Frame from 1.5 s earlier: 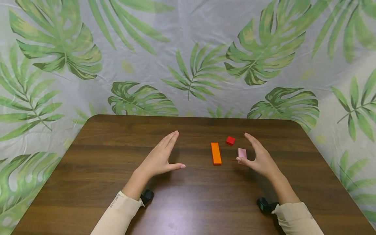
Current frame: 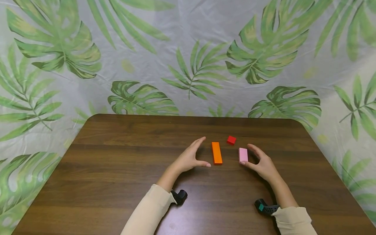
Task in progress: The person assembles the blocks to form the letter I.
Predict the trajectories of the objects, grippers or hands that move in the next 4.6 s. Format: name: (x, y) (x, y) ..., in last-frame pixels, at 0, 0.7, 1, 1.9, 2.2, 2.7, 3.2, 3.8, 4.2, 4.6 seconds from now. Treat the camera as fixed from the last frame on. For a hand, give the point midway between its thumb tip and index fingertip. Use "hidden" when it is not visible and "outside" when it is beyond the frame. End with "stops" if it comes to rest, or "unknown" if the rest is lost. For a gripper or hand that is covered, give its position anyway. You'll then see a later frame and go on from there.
long orange block: (217, 153) (217, 153) (217, 153) (217, 153) (216, 154) (215, 153) (212, 151) (208, 151) (203, 152) (198, 154)
left hand: (210, 150) (214, 150) (216, 150) (218, 151) (218, 151) (217, 151) (214, 150) (210, 150) (205, 151) (200, 153)

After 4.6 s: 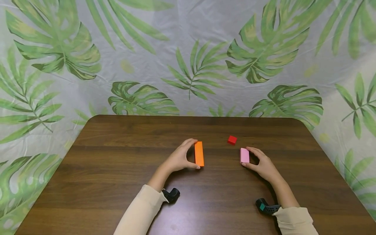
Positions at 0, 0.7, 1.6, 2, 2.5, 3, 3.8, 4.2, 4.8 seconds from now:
pink block: (244, 155) (244, 155) (244, 155) (244, 155) (244, 155) (244, 156) (242, 152) (235, 154) (223, 161)

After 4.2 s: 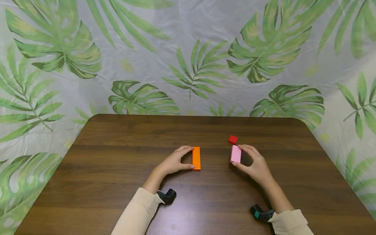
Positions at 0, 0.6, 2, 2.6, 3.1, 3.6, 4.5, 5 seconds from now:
pink block: (236, 154) (224, 160) (203, 178) (202, 181) (201, 184) (199, 183) (198, 180) (197, 179)
right hand: (237, 155) (226, 161) (205, 177) (202, 181) stops

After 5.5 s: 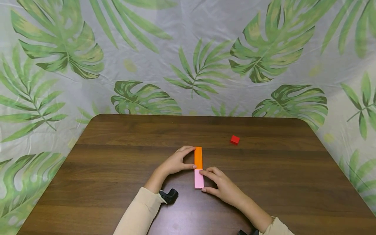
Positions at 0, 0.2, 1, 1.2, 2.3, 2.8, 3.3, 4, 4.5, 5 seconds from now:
left hand: (199, 156) (199, 156) (200, 161) (199, 164) stops

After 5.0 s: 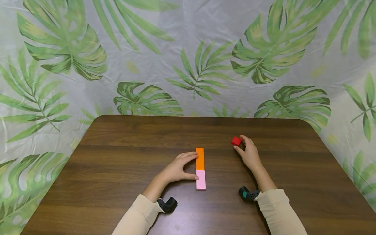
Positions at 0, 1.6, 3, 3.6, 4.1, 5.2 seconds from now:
small red block: (236, 141) (226, 138) (205, 138) (202, 140) stops
right hand: (239, 141) (229, 138) (208, 137) (205, 139) (203, 140) unknown

